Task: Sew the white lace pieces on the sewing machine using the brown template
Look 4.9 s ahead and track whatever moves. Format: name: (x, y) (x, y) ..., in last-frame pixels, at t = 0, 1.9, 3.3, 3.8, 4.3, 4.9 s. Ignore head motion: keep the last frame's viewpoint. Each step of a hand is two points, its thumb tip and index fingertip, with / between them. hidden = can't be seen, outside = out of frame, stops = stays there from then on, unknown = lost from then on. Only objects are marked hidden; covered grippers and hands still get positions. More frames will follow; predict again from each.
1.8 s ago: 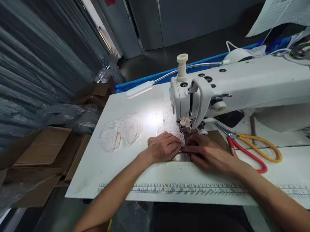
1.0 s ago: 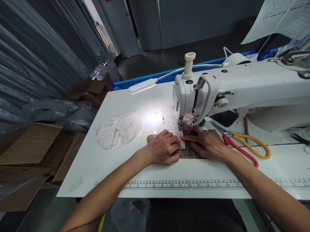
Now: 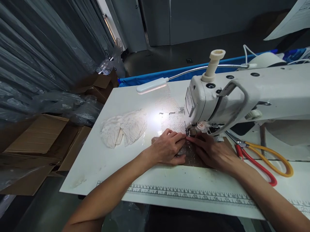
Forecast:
white lace piece: hidden hidden (116, 133) (115, 134) (117, 133) (163, 156)
left hand: (186, 156)/(187, 143) (189, 150)/(185, 129) (108, 125)/(108, 126) (108, 129)/(108, 127) (111, 125)/(113, 125) (162, 160)/(162, 150)

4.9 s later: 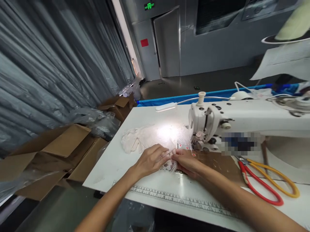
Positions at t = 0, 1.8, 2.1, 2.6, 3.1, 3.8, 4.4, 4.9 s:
white lace piece: (170, 161) (200, 166) (191, 163) (182, 163) stops
left hand: (170, 163)/(170, 156) (188, 172)/(190, 162) (188, 170)/(188, 154) (181, 157)/(176, 147) (182, 157)/(175, 148) (181, 158)/(176, 149) (180, 156)/(177, 152) (180, 156)/(177, 152)
right hand: (164, 157)/(169, 158) (208, 158)/(209, 156) (197, 157)/(196, 155) (198, 161)/(191, 154) (199, 163)/(191, 152) (201, 168)/(190, 159) (200, 164)/(190, 155) (203, 170)/(190, 166)

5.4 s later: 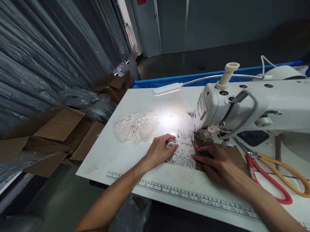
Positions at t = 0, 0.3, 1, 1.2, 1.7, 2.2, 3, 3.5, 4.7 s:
white lace piece: (183, 157) (183, 157) (183, 156) (181, 157) (181, 162) (184, 163) (185, 165) (184, 165) (187, 162)
left hand: (179, 146)/(176, 141) (177, 147)/(176, 141) (184, 144)/(180, 138) (187, 148)/(180, 145) (189, 158)/(191, 143) (191, 156)/(191, 135) (193, 156)/(192, 136) (193, 152)/(191, 136) (193, 156)/(193, 148)
right hand: (204, 164)/(192, 158) (204, 163)/(191, 158) (209, 152)/(198, 145) (206, 152)/(198, 144) (193, 150)/(189, 137) (194, 152)/(191, 138) (194, 152)/(192, 139) (194, 150)/(192, 140) (209, 162)/(196, 153)

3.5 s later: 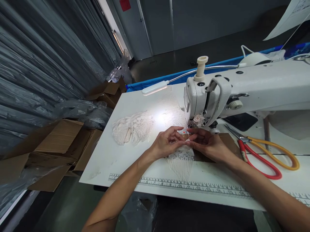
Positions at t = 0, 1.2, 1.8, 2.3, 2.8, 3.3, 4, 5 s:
white lace piece: (181, 157) (184, 154) (183, 147) (183, 144) (183, 144) (183, 145) (183, 143) (184, 137)
left hand: (187, 144)/(184, 130) (189, 149)/(189, 141) (189, 143)/(189, 134) (188, 143)/(190, 133) (188, 143)/(190, 133) (189, 143)/(190, 134) (189, 142)/(191, 134) (186, 157)/(183, 154)
right hand: (188, 142)/(186, 133) (204, 152)/(191, 145) (201, 153)/(189, 144) (201, 151)/(189, 141) stops

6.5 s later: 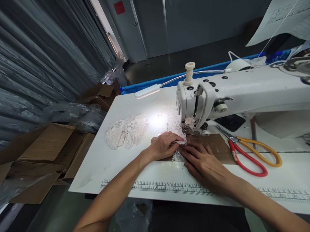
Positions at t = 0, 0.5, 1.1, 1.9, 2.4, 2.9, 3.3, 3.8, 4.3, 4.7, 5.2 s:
white lace piece: (177, 138) (177, 138) (177, 137) (178, 136) (177, 134) (177, 132) (176, 132) (175, 131) (176, 131) (176, 132) (175, 129)
left hand: (178, 144)/(183, 142) (178, 147)/(184, 148) (182, 152)/(183, 152) (182, 152)/(183, 152) (182, 150)/(183, 148) (184, 150)/(185, 146) (185, 151)/(185, 147) (185, 150)/(183, 152) (184, 151)/(183, 153) (184, 152)/(183, 153) (184, 160)/(184, 154)
right hand: (188, 164)/(179, 151) (188, 169)/(178, 157) (194, 143)/(183, 140) (194, 144)/(185, 139) (193, 143)/(183, 137) (201, 141)/(190, 133) (199, 143)/(189, 139) (195, 144)/(184, 137) (195, 145)/(185, 138) (194, 145)/(185, 140) (195, 148)/(185, 142)

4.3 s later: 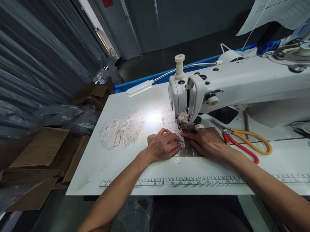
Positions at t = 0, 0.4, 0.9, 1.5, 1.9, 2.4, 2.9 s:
white lace piece: (172, 128) (172, 128) (169, 125) (169, 124) (168, 123) (167, 122) (167, 120)
left hand: (180, 146)/(179, 148) (180, 147)/(179, 148) (181, 155)/(181, 149) (180, 152)/(180, 141) (180, 151)/(180, 136) (180, 148)/(180, 132) (181, 147)/(180, 127)
right hand: (191, 140)/(180, 134) (190, 140)/(181, 135) (191, 142)/(181, 137) (190, 138)/(181, 132) (191, 140)/(181, 134) (191, 138)/(182, 132) (193, 130)/(188, 126)

